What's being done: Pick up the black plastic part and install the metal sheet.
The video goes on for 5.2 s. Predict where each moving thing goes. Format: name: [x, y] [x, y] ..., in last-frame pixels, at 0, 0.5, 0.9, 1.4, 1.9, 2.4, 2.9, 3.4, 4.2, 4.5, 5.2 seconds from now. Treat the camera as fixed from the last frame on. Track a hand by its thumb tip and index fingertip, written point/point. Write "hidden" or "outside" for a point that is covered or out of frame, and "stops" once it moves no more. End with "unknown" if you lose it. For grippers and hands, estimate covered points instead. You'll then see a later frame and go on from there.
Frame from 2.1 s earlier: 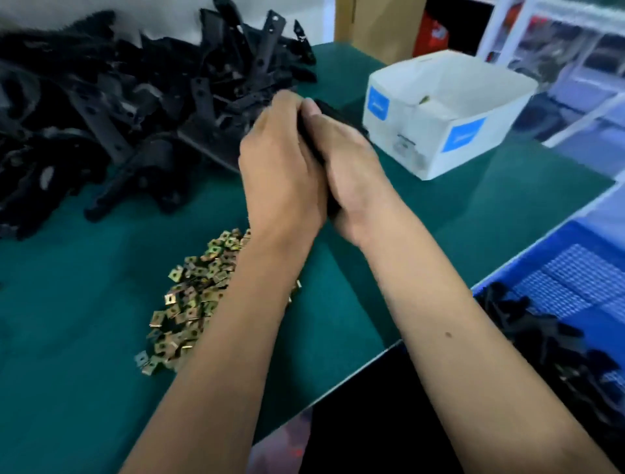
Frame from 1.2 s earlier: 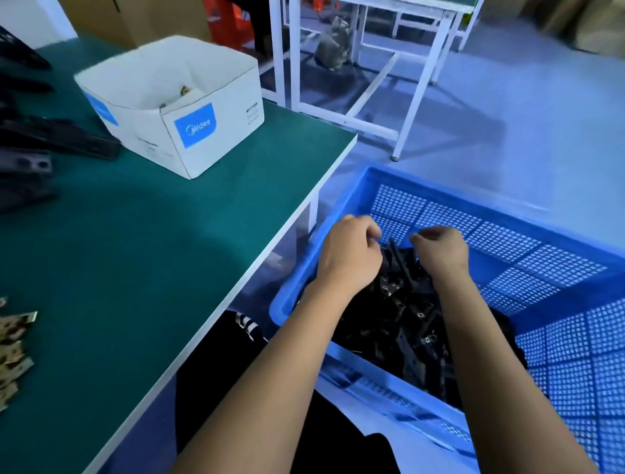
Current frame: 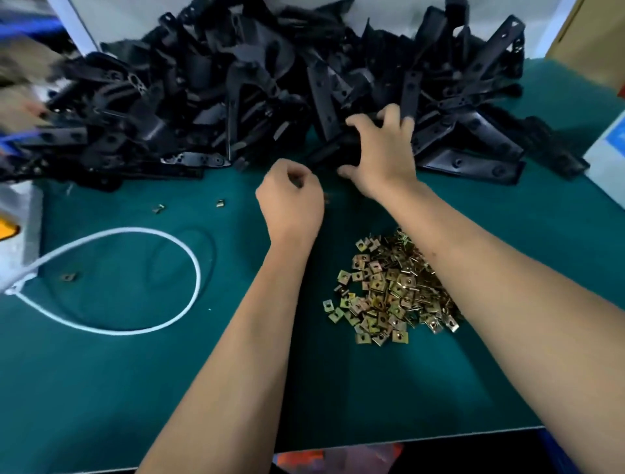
black plastic bracket: [337, 149] [314, 156] [286, 181] [292, 170] [282, 174] [286, 174] [284, 173] [293, 175] [307, 135] [340, 131] [361, 150]
brass metal clip: hidden hidden hidden hidden hidden hidden [367, 206] [373, 195] [367, 181] [362, 186] [361, 187]
left hand: [305, 181]/[314, 179] [293, 130]/[325, 142] [275, 159]/[287, 167] [315, 165]/[310, 154] [330, 171]/[303, 154] [330, 173]/[307, 159] [330, 174]/[309, 159] [338, 173]/[314, 163] [358, 171]/[356, 168] [352, 187]/[348, 191] [346, 185]/[351, 194]
right hand: [344, 166]/[353, 123] [335, 183]/[336, 119] [350, 253]/[354, 245] [363, 204]/[360, 197] [344, 234]/[340, 221] [346, 208]/[367, 209] [367, 199]/[359, 195] [370, 187]/[373, 188] [371, 182]/[368, 178] [367, 189]/[363, 189] [365, 190]/[361, 181]

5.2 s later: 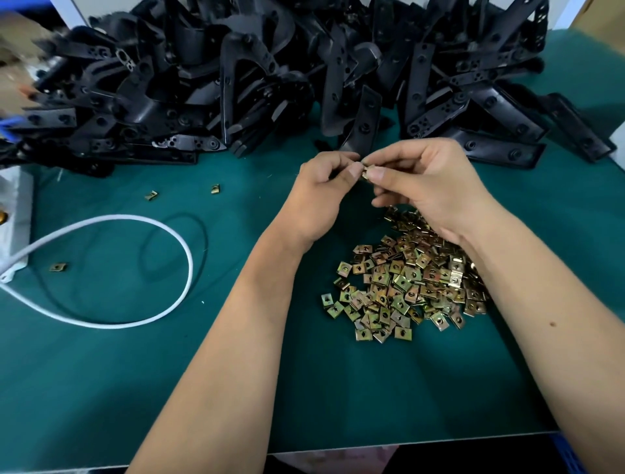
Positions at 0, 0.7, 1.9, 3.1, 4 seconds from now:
black plastic bracket: [357, 129] [357, 129] [357, 129] [358, 148] [323, 156]
brass metal clip: [365, 172] [374, 183] [384, 188] [389, 164] [377, 145]
left hand: [348, 170]/[354, 180] [370, 187]/[360, 183] [375, 195]/[373, 191] [339, 173]/[330, 172] [350, 153]/[348, 141]
right hand: [369, 175]/[365, 166] [378, 178]/[371, 176] [389, 184]/[383, 189] [391, 173]/[389, 160] [386, 148]/[378, 155]

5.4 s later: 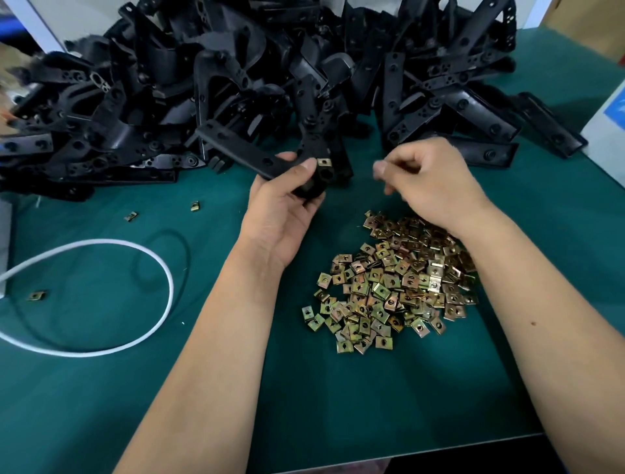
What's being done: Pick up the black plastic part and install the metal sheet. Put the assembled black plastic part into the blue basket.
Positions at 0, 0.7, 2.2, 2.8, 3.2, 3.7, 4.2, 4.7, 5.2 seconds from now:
black plastic bracket: [278, 168] [273, 168] [298, 169] [297, 171] [300, 167] [304, 168] [344, 164] outside outside
brass metal clip: [324, 162] [320, 168] [335, 188] [336, 193] [339, 196] [344, 198] hidden hidden hidden
brass metal clip: hidden [356, 183] [356, 156] [349, 160] [351, 163] [346, 163] hidden hidden hidden
left hand: [318, 165]/[298, 158] [312, 164]/[288, 154] [328, 172]/[314, 159] [331, 166]/[323, 160] [336, 168]/[325, 162] [341, 171]/[328, 168] [356, 174]/[351, 150] outside outside
right hand: [375, 165]/[374, 180] [358, 178]/[356, 177] [363, 163]/[357, 159] [355, 166]/[347, 163] [354, 165]/[347, 170] [349, 164]/[354, 178] [366, 158]/[369, 154] outside outside

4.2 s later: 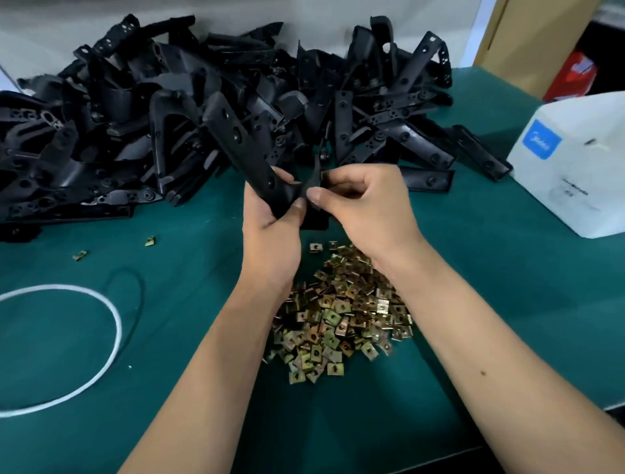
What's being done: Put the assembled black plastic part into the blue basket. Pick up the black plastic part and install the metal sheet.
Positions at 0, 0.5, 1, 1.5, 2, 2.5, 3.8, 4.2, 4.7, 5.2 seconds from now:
black plastic bracket: [285, 197] outside outside hidden hidden hidden hidden hidden hidden hidden
black plastic bracket: hidden hidden hidden hidden [269, 181] [276, 148] [277, 222] [266, 224] [263, 218] [263, 217]
left hand: [301, 205]/[293, 184] outside outside outside [233, 209]/[231, 202] [237, 182]/[251, 191] [306, 238]/[273, 197] [304, 257]/[270, 183] [311, 250]/[253, 171] [312, 245]/[250, 170]
right hand: [307, 190]/[311, 186] outside outside outside [260, 203]/[267, 162] [303, 155]/[293, 152] [300, 214]/[297, 207] [293, 201]/[299, 219] [293, 218]/[290, 230] [293, 217]/[291, 229]

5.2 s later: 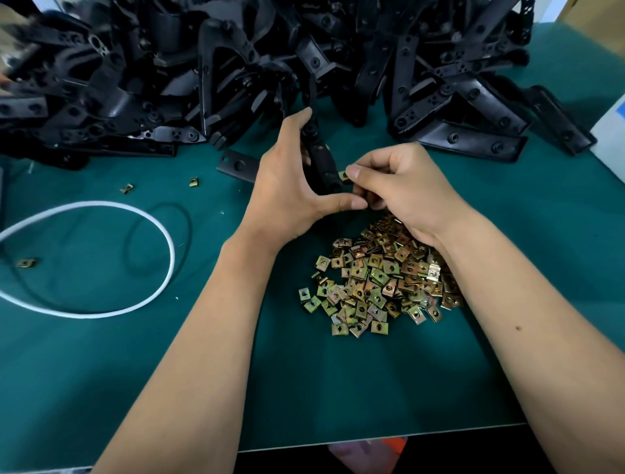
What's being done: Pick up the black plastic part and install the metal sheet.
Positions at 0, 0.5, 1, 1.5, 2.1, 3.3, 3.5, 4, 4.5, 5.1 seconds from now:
black plastic bracket: [319, 166] [322, 167] [329, 169] [334, 169] [323, 162] [329, 164] [331, 164] [337, 163] [343, 166] [344, 165]
left hand: [371, 200]/[309, 113] [371, 206]/[314, 114] [374, 210]/[320, 112] [379, 211]/[320, 121] [369, 188]/[300, 111] [366, 190]/[310, 111] [366, 193]/[307, 107] [360, 203]/[327, 107] [363, 207]/[342, 108] [369, 208]/[338, 108]
right hand: [349, 170]/[346, 183] [350, 171]/[347, 186] [350, 172]/[354, 185] [352, 175]/[357, 188] [403, 164]/[397, 178] [360, 164]/[364, 172] [358, 166]/[362, 172] [369, 152]/[360, 146] [367, 149]/[364, 146] [370, 149]/[375, 137]

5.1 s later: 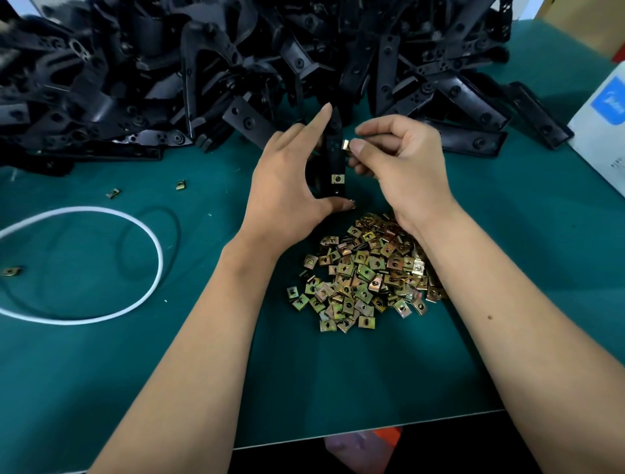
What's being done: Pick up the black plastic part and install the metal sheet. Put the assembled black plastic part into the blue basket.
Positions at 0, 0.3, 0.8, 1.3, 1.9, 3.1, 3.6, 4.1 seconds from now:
black plastic bracket: [328, 164] [330, 165] [332, 165] [339, 169] [331, 164] outside outside hidden
brass metal clip: [346, 145] [345, 146] [349, 147] [345, 151] [330, 142] hidden hidden hidden
left hand: [355, 205]/[321, 108] [355, 207]/[325, 109] [356, 208]/[327, 108] [362, 213]/[335, 110] [363, 193]/[306, 107] outside outside outside
right hand: [354, 147]/[358, 136] [353, 146]/[363, 136] [358, 146]/[368, 135] [352, 149]/[365, 139] [351, 147]/[337, 153] outside outside outside

